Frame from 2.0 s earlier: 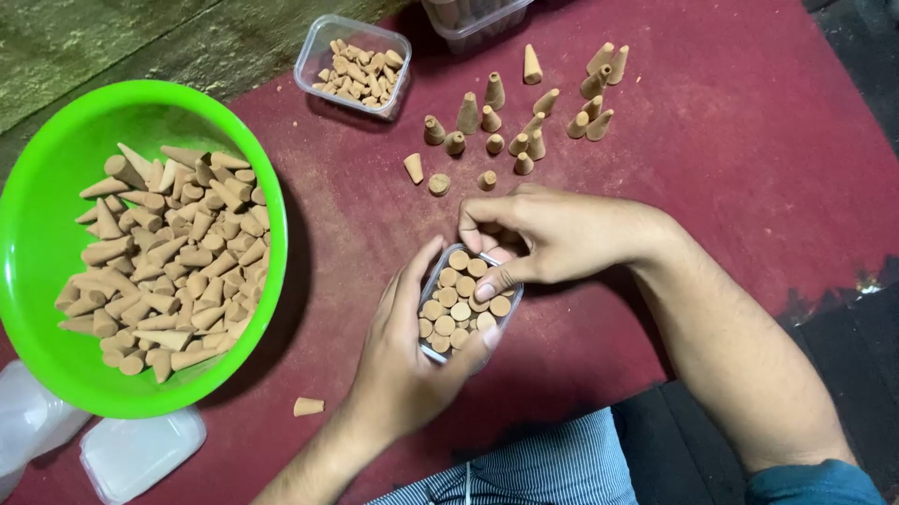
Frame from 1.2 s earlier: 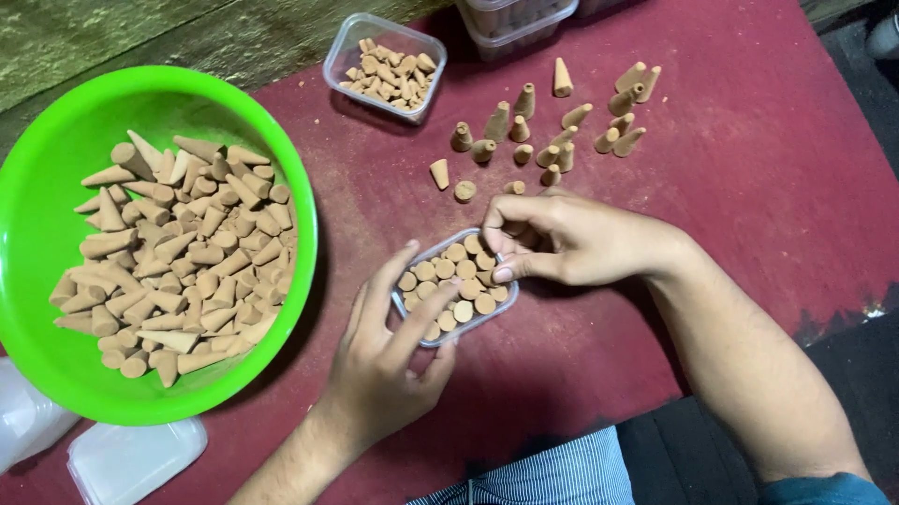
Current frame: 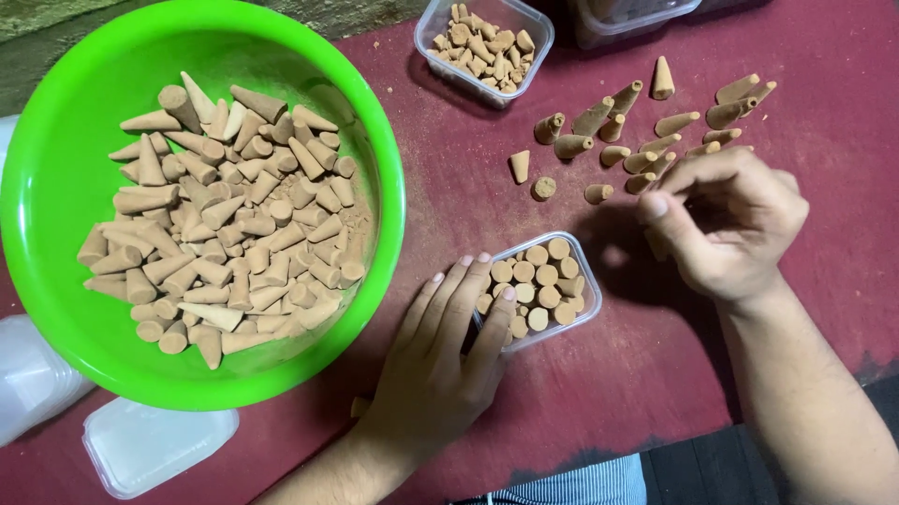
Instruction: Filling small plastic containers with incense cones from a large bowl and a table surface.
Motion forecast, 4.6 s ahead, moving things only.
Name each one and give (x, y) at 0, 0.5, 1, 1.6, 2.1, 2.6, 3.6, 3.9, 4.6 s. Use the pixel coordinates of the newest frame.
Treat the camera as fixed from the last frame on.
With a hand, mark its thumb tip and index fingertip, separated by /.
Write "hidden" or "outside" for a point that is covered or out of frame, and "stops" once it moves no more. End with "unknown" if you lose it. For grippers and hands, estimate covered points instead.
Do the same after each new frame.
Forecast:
short tan incense cone: (598, 192) (598, 192) (598, 192) (598, 192) (598, 192) (598, 192) (600, 194) (624, 194) (610, 190)
left hand: (484, 330)/(511, 294) (501, 333)/(504, 284) (502, 339)/(491, 309) (504, 343)/(510, 312) (509, 336)/(498, 307) (513, 338)/(503, 311) (509, 333)/(520, 305) (509, 331)/(505, 303) (513, 332)/(499, 303)
right hand: (649, 189)/(669, 193) (578, 184)/(589, 164) (616, 155)/(619, 152) (670, 129)/(667, 130) (744, 86)/(732, 88) (825, 60)/(818, 58) (607, 198)/(598, 187) (629, 209)/(651, 204) (601, 207)/(618, 195)

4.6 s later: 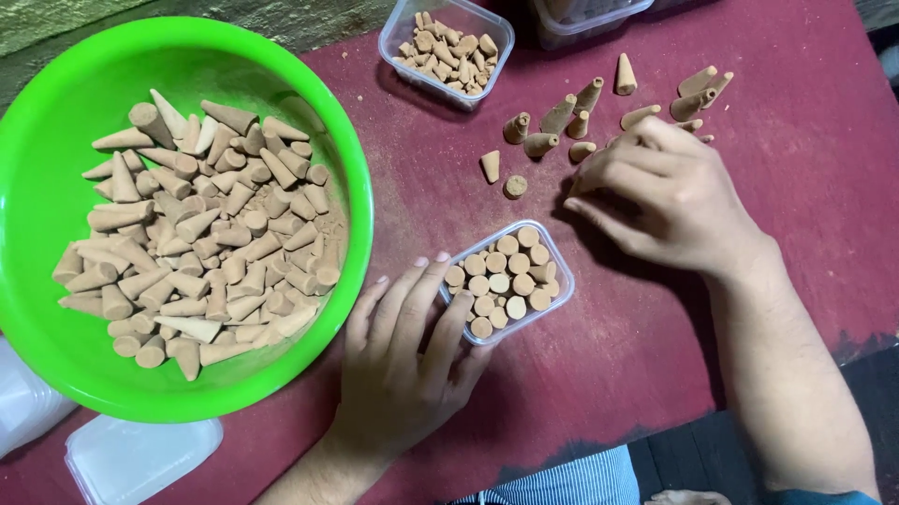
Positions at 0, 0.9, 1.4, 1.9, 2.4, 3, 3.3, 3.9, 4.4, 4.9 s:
short tan incense cone: (575, 185) (543, 198) stops
stubby tan incense cone with a broken tip: (515, 185) (518, 283) (501, 295) (504, 301) (495, 296) (501, 299) (503, 298) (504, 298) (504, 300) hidden
left hand: (482, 329)/(467, 301) (487, 341)/(459, 304) (497, 335)/(466, 290) (486, 334)/(457, 295) (477, 324)/(456, 288) (476, 326)/(454, 301) (476, 322)/(482, 300) (474, 311)/(472, 313) (482, 329)/(476, 300) (512, 339)/(509, 299)
right hand: (565, 202)/(581, 190) (522, 306)/(521, 287) (497, 314)/(493, 288) (513, 308)/(499, 302) (510, 320)/(502, 303) (513, 318)/(510, 304) (515, 318)/(501, 301) (507, 317)/(502, 308) (514, 327)/(496, 290) (533, 305)/(521, 290)

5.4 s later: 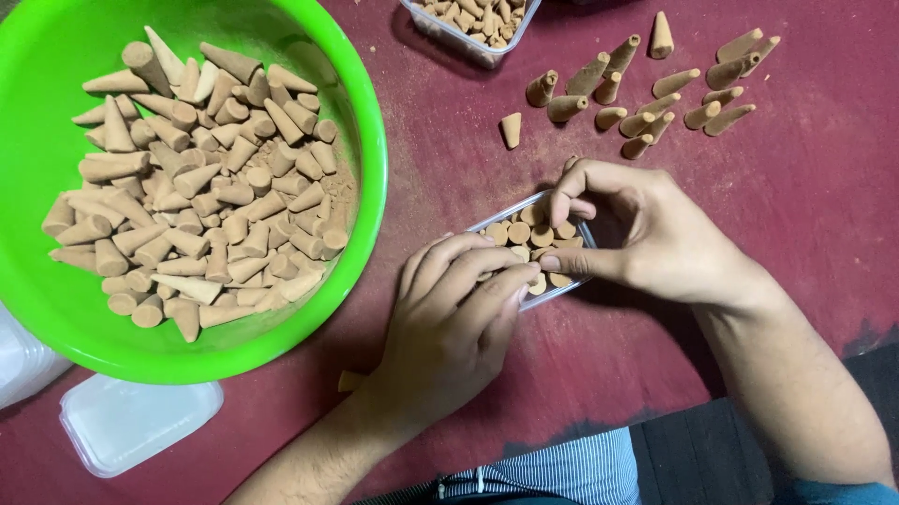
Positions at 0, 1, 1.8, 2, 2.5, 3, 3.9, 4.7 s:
left hand: (515, 287)/(535, 273) (499, 276)/(490, 252) (510, 296)/(510, 279) (511, 293)/(511, 276) (518, 308)/(549, 260) (514, 307)/(548, 264) (550, 365)/(574, 349) (492, 334)/(465, 309)
right hand: (537, 268)/(557, 232) (545, 264)/(552, 208) (553, 279)/(551, 201) (554, 277)/(549, 206) (554, 263)/(553, 210) (549, 263)/(556, 230) (670, 119)/(694, 113) (643, 82)/(667, 100)

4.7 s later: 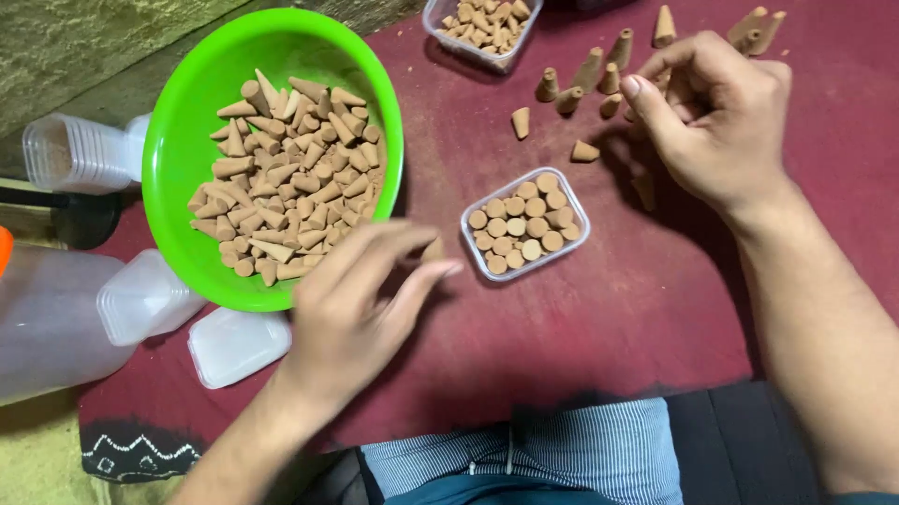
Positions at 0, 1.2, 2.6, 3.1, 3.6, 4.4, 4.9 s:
clear plastic container packed with upright incense cones: (524, 224) (526, 231) (189, 340) (92, 352) (72, 336) outside outside
left hand: (457, 264)/(434, 242) (520, 302)/(471, 212) outside outside outside outside outside
right hand: (626, 70)/(646, 82) (556, 288)/(520, 192) (260, 466)/(277, 184) outside/(172, 339) outside/(123, 326) (71, 416)/(19, 303) (61, 482)/outside

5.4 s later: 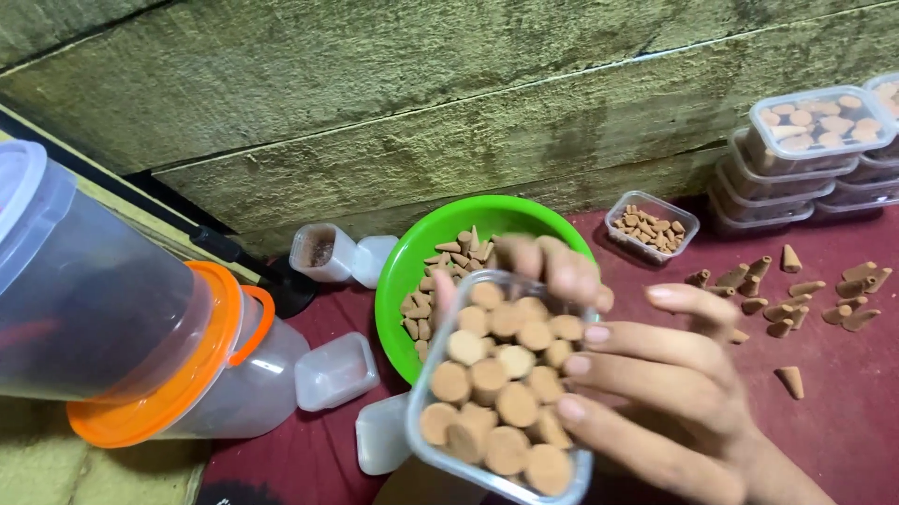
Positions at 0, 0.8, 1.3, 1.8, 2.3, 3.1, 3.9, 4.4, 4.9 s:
clear plastic container packed with upright incense cones: (506, 386) (599, 300) (655, 340) (687, 332) (692, 338) (705, 382) (653, 292) (644, 256) (607, 237)
left hand: (439, 269)/(528, 281) (477, 335)/(568, 239) (530, 360)/(589, 264) (591, 372)/(635, 249) (654, 429)/(600, 264) (673, 474)/(581, 338) (666, 373)/(597, 294) (654, 299)/(594, 214) (567, 233)/(566, 182)
right hand: (578, 413)/(566, 407) (661, 381)/(791, 339) (665, 352)/outside (742, 357)/outside (691, 381)/outside outside/(653, 346) (641, 341)/(711, 209) (628, 276)/(632, 150) (604, 230)/(596, 189)

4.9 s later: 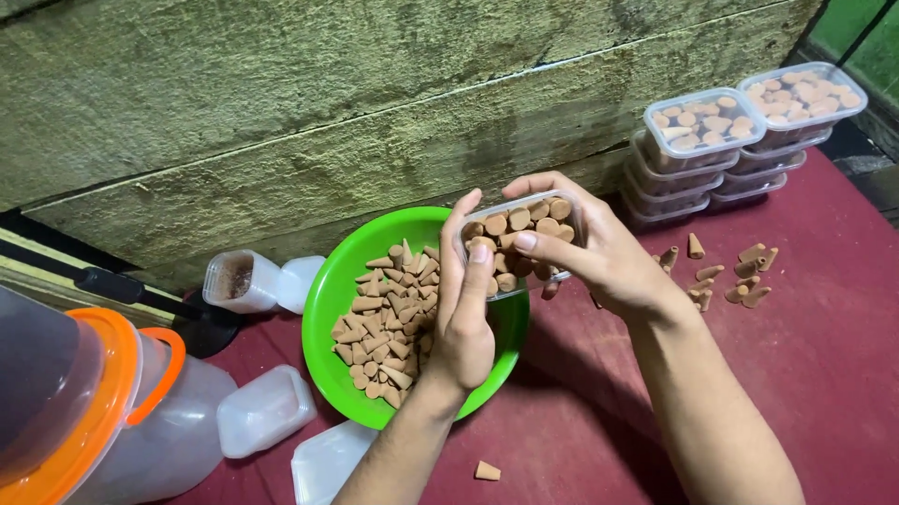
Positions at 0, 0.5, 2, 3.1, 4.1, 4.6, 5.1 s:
clear plastic container packed with upright incense cones: (520, 245) (517, 245) (537, 261) (548, 269) (542, 261) (545, 301) (548, 315)
left hand: (477, 246)/(477, 193) (489, 246)/(488, 198) (509, 255)/(513, 223) (519, 261)/(529, 221) (493, 259)/(514, 214) (454, 293)/(504, 234) (466, 280)/(525, 254)
right hand: (516, 239)/(507, 198) (501, 257)/(507, 201) (528, 277)/(523, 254) (562, 257)/(541, 247) (574, 289)/(592, 222) (528, 352)/(540, 262) (547, 345)/(540, 306)

